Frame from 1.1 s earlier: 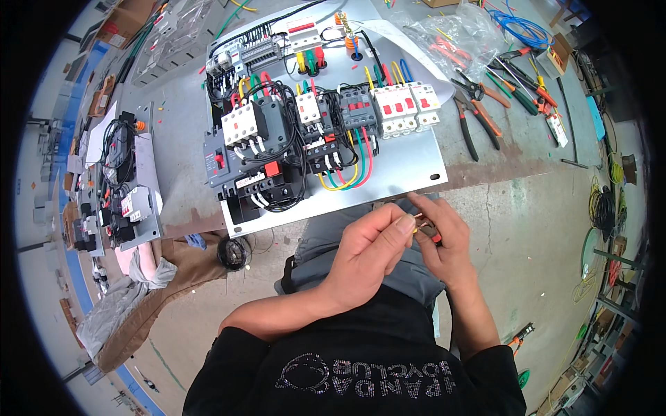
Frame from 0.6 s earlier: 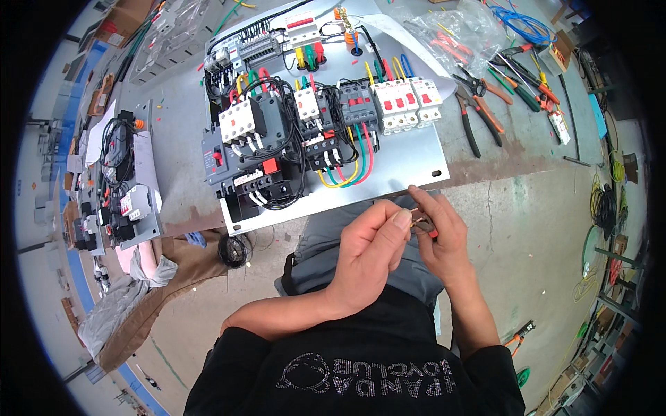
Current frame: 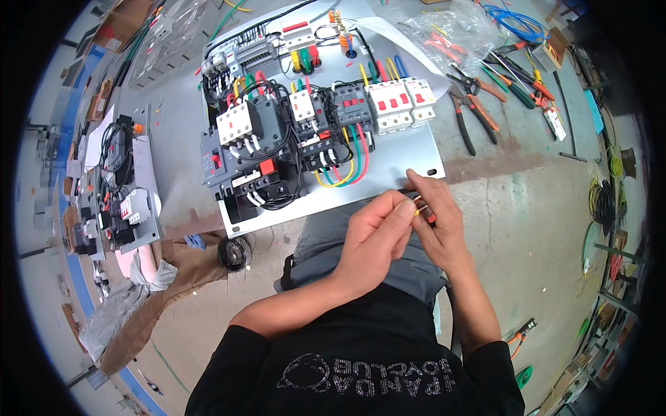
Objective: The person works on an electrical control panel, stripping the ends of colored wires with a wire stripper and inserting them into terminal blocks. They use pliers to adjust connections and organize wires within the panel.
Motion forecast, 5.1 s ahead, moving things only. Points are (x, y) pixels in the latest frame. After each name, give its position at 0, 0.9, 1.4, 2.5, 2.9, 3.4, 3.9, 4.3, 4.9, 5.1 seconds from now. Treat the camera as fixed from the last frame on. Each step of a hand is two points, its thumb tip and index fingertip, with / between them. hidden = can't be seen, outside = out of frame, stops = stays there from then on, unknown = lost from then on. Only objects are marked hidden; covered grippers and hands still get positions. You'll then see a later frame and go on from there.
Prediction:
red and black needle-nose pliers: (426, 211) (430, 231) (433, 231) (438, 234) (434, 237) (434, 256) (436, 247) (431, 249) (436, 230) (429, 228)
short bent yellow wire: (415, 209) (427, 233) (428, 233) (431, 244) (432, 252) (427, 270) (426, 259) (416, 258) (417, 245) (418, 244)
short bent green wire: hidden hidden hidden hidden (391, 260) (384, 273) (387, 273) hidden hidden hidden
left hand: (404, 200)/(410, 223) (417, 232)/(417, 250) (418, 234)/(421, 249) (420, 248)/(422, 259) (425, 259)/(421, 268) (423, 272)/(409, 284) (428, 274)/(433, 282) (416, 267)/(418, 284) (410, 245)/(414, 264) (411, 244)/(417, 266)
right hand: (412, 210)/(413, 172) (419, 222)/(419, 192) (420, 221)/(422, 206) (417, 222)/(421, 206) (414, 231)/(418, 216) (411, 249)/(414, 239) (413, 235)/(419, 223) (410, 245)/(408, 229) (415, 230)/(415, 196) (415, 227)/(416, 189)

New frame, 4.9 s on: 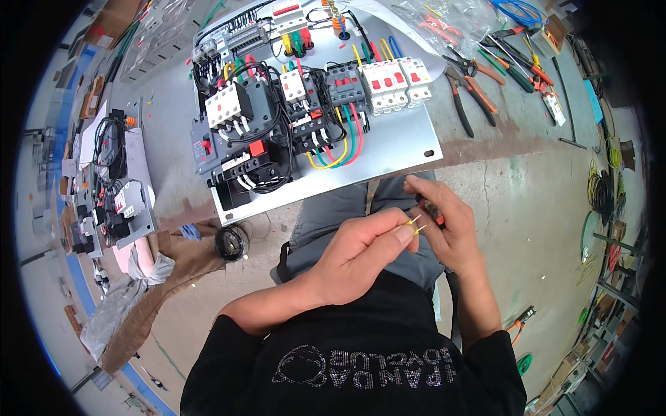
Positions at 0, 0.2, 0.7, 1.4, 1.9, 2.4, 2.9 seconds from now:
red and black needle-nose pliers: (433, 212) (426, 210) (441, 199) (408, 211) (441, 198) (435, 201) (400, 244)
short bent yellow wire: (413, 227) (414, 226) (381, 187) (386, 183) (378, 198) hidden hidden
short bent green wire: hidden hidden (362, 221) (373, 213) (408, 202) (395, 207) (389, 207)
left hand: (406, 227)/(411, 247) (408, 226)/(414, 249) (371, 188)/(398, 204) (370, 179)/(403, 179) (376, 195)/(392, 194) (390, 194)/(389, 210) (381, 195)/(387, 207)
right hand: (411, 212)/(411, 176) (412, 209)/(411, 169) (414, 204)/(418, 189) (382, 223)/(386, 199) (408, 210)/(413, 211) (409, 205)/(400, 199) (383, 255)/(379, 237)

